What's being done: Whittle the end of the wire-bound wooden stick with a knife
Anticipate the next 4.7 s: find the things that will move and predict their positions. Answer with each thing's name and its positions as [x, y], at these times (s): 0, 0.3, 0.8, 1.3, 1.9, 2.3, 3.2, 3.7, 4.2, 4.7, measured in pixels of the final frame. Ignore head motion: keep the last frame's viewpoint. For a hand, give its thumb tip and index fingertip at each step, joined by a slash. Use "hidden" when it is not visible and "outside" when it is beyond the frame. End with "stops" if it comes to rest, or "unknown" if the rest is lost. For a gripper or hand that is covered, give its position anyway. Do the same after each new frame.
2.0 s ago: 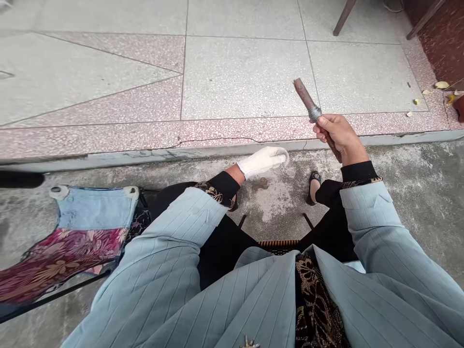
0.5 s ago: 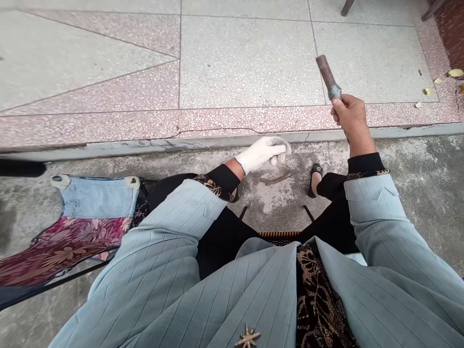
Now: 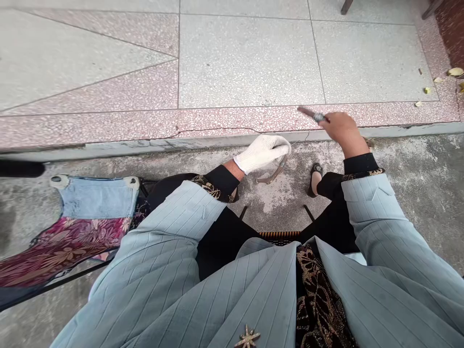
wire-bound wooden stick: [323, 120] [311, 167] [302, 116] [299, 124] [305, 118] [302, 119] [296, 133] [296, 125] [292, 117] [300, 114]
coil of thin metal wire: [285, 147] [272, 135] [283, 141] [284, 145] [280, 140] [279, 138] [277, 138] [274, 133] [278, 144] [282, 143]
short bent twig: [273, 176] [269, 172] [266, 175] [272, 176] [276, 181] [274, 177] [274, 174] [273, 175] [274, 176] [276, 186]
left hand: [286, 149]/[289, 153] [278, 139]/[280, 145] [288, 144]/[289, 151] [288, 147]/[291, 152] [284, 142]/[285, 143] [285, 140]/[286, 143] [281, 138]/[280, 140] [281, 137]/[279, 137] [284, 135]/[279, 142] [289, 140]/[289, 146]
right hand: [318, 124]/[322, 127] [312, 168]/[313, 163] [295, 121]/[301, 124] [286, 135]/[292, 132] [287, 126]/[298, 124] [283, 129]/[295, 126] [278, 138]/[288, 134] [281, 135]/[288, 129] [279, 134]/[283, 127] [285, 132]/[291, 124]

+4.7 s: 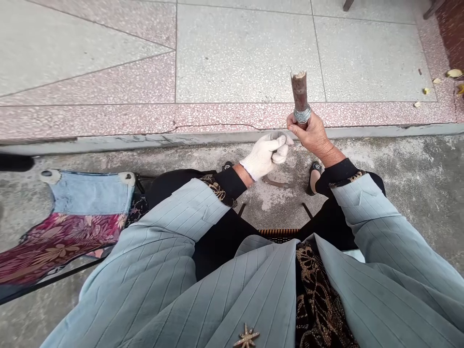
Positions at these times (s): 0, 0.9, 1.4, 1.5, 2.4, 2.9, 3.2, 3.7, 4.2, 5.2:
wire-bound wooden stick: [302, 111] [296, 111] [306, 101] [306, 102] [302, 120] [299, 166] [308, 124] [303, 118] [299, 157] [297, 172]
coil of thin metal wire: [283, 140] [276, 127] [277, 126] [276, 126] [282, 140] [286, 143] [284, 135] [281, 143] [281, 145] [279, 149]
short bent twig: [276, 184] [274, 170] [266, 174] [266, 174] [274, 172] [268, 170] [266, 171] [270, 172] stops
left hand: [290, 138]/[289, 143] [284, 128]/[284, 133] [285, 128]/[286, 131] [284, 129]/[284, 132] [282, 143]/[283, 146] [287, 147]/[288, 148] [287, 137]/[287, 144] [283, 145]/[282, 151] [281, 150]/[280, 154] [282, 156]/[279, 161]
right hand: [286, 129]/[292, 121] [285, 125]/[290, 118] [285, 119]/[296, 113] [286, 119]/[296, 114] [300, 124]/[303, 119] [303, 170]/[303, 171] [315, 127]/[313, 139] [302, 124]/[303, 129] [302, 163]/[301, 165] [294, 163]/[297, 162]

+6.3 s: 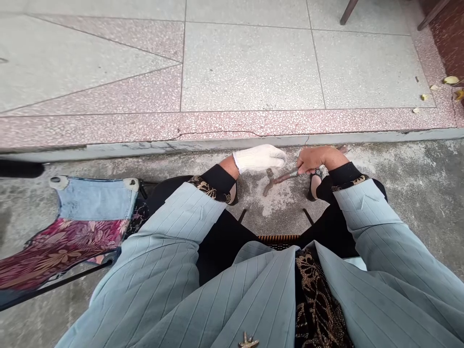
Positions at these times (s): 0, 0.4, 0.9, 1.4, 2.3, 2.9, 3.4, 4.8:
wire-bound wooden stick: [299, 171] [314, 121] [307, 131] [311, 138] [301, 169] [299, 139] [299, 156] [302, 160]
coil of thin metal wire: [281, 158] [285, 157] [285, 167] [272, 144] [276, 151] [280, 157] [282, 157] [281, 154]
left hand: [283, 165]/[278, 169] [292, 156]/[287, 166] [288, 169]/[285, 175] [275, 146]/[274, 151] [279, 154]/[274, 161] [285, 157]/[278, 163] [286, 160]/[282, 165] [285, 158]/[282, 164]
right hand: [298, 175]/[304, 176] [317, 121]/[317, 130] [305, 137]/[308, 141] [308, 144]/[306, 148] [304, 171]/[309, 172] [299, 145]/[306, 150] [300, 160]/[305, 161] [306, 164]/[305, 165]

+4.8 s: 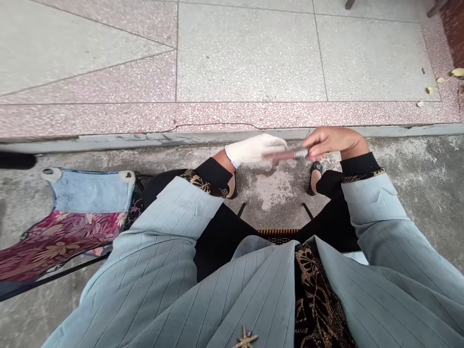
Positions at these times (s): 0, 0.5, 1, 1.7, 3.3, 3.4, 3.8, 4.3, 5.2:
wire-bound wooden stick: [303, 154] [319, 102] [300, 163] [319, 101] [303, 148] [301, 169] [331, 104] [317, 122] [333, 111]
coil of thin metal wire: [281, 147] [289, 155] [274, 136] [287, 147] [278, 147] [280, 147] [285, 145] [293, 155] [292, 149]
short bent twig: [268, 172] [264, 176] [271, 178] [272, 173] [260, 177] [259, 177] [267, 178] [262, 190] [271, 174]
left hand: [286, 151]/[282, 158] [290, 159]/[286, 167] [275, 139]/[274, 144] [291, 148]/[288, 158] [280, 149]/[275, 151] [281, 150]/[276, 153] [288, 147]/[286, 154] [295, 156]/[289, 159] [296, 149]/[291, 158]
right hand: [307, 158]/[306, 159] [314, 103]/[318, 114] [304, 165]/[310, 166] [311, 96]/[317, 113] [295, 150]/[298, 148] [295, 160]/[296, 157] [338, 106]/[330, 119] [315, 128]/[318, 134] [338, 114]/[333, 124]

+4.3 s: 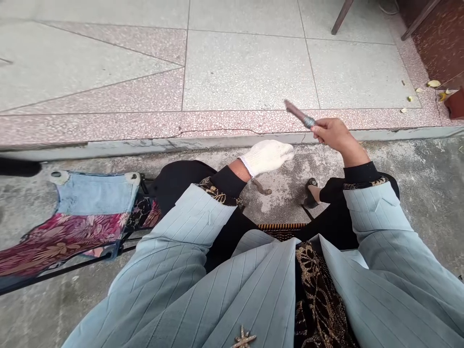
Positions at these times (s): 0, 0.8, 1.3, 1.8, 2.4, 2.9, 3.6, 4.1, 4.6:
wire-bound wooden stick: [310, 124] [321, 110] [314, 116] [318, 140] [311, 124] [315, 148] [310, 126] [315, 167] [323, 118]
coil of thin metal wire: [289, 154] [288, 146] [284, 148] [287, 152] [291, 158] [280, 143] [294, 165] [282, 142] [294, 160]
short bent twig: [262, 188] [269, 169] [265, 170] [266, 176] [267, 184] [265, 180] [266, 182] [262, 171] [269, 181]
right hand: [308, 129]/[312, 135] [325, 111]/[322, 122] [308, 122]/[316, 130] [314, 145]/[311, 148] [304, 127]/[313, 134] [308, 156]/[310, 156] [304, 128]/[312, 135] [313, 169]/[316, 166] [322, 119]/[324, 130]

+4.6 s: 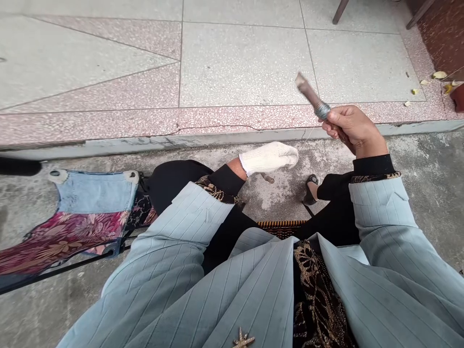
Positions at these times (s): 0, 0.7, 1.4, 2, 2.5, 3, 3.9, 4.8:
wire-bound wooden stick: [323, 112] [319, 115] [304, 154] [324, 104] [305, 134] [301, 167] [306, 161] [315, 115]
coil of thin metal wire: [293, 157] [285, 141] [288, 156] [290, 149] [290, 156] [286, 149] [288, 155] [295, 155]
short bent twig: [268, 178] [261, 173] [269, 179] hidden hidden [261, 180] [267, 176] [259, 184]
left hand: [295, 162]/[291, 168] [289, 143]/[287, 152] [292, 161]/[285, 166] [294, 152]/[290, 160] [294, 160]/[286, 166] [290, 153]/[285, 158] [291, 157]/[288, 160] [299, 155]/[298, 164]
right hand: [322, 114]/[324, 126] [318, 122]/[313, 134] [303, 158]/[313, 159] [329, 100]/[321, 115] [303, 137]/[310, 140] [306, 171]/[312, 170] [304, 166]/[315, 165] [308, 117]/[314, 126]

